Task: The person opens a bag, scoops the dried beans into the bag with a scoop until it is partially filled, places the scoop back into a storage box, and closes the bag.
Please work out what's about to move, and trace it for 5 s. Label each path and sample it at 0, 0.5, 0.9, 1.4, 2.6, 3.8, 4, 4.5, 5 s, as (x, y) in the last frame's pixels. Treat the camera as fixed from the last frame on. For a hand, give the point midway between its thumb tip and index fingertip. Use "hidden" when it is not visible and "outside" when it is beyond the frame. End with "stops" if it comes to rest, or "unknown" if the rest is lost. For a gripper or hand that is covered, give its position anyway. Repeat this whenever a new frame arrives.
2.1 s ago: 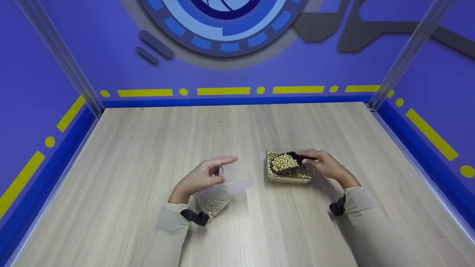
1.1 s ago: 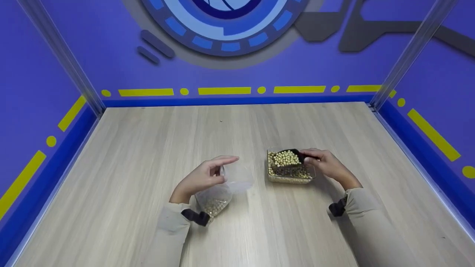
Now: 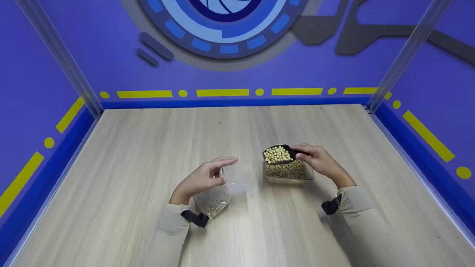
black plastic scoop: (280, 154) (268, 158) (258, 164) (255, 166) stops
right hand: (296, 155) (284, 157) (274, 162) (271, 163) stops

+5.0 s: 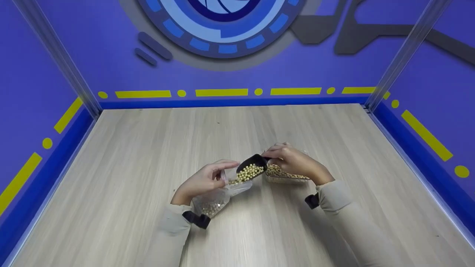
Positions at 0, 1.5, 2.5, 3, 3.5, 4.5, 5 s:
black plastic scoop: (252, 168) (254, 166) (286, 152) (296, 154) (302, 157) (302, 164) (301, 164)
right hand: (268, 163) (270, 161) (300, 149) (308, 149) (314, 153) (311, 161) (312, 161)

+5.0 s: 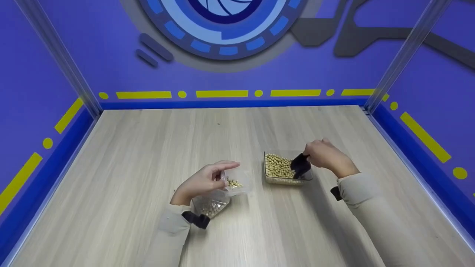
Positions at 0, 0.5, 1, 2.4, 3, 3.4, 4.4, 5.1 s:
black plastic scoop: (301, 165) (298, 164) (294, 163) (284, 165) stops
right hand: (312, 162) (309, 161) (305, 160) (295, 164) stops

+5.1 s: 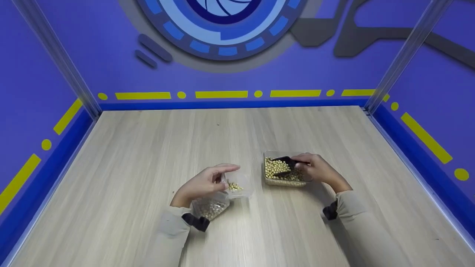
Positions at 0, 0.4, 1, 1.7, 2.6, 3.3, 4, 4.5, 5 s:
black plastic scoop: (283, 166) (283, 166) (283, 165) (283, 163) (286, 157) (276, 158) (258, 168) (251, 172) (250, 172)
right hand: (295, 165) (296, 164) (298, 163) (299, 163) (301, 158) (292, 157) (275, 165) (267, 168) (265, 168)

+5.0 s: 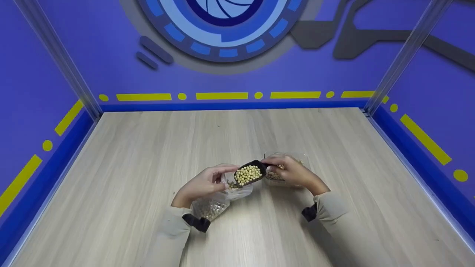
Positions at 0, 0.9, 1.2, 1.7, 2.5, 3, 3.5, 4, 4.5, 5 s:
black plastic scoop: (250, 173) (249, 172) (249, 172) (249, 171) (249, 171) (250, 170) (254, 165) (266, 161) (280, 159) (292, 158)
right hand: (266, 169) (265, 167) (265, 167) (265, 165) (264, 165) (266, 164) (271, 161) (283, 159) (295, 157) (306, 156)

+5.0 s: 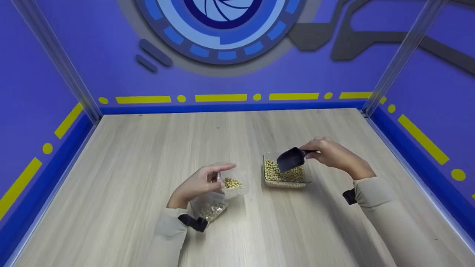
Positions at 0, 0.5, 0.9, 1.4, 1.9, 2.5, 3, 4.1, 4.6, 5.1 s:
black plastic scoop: (291, 159) (299, 160) (301, 160) (302, 161) (300, 162) (297, 165) (295, 165) (286, 168) stops
right hand: (305, 157) (311, 156) (311, 158) (312, 158) (310, 160) (306, 162) (305, 162) (297, 168) stops

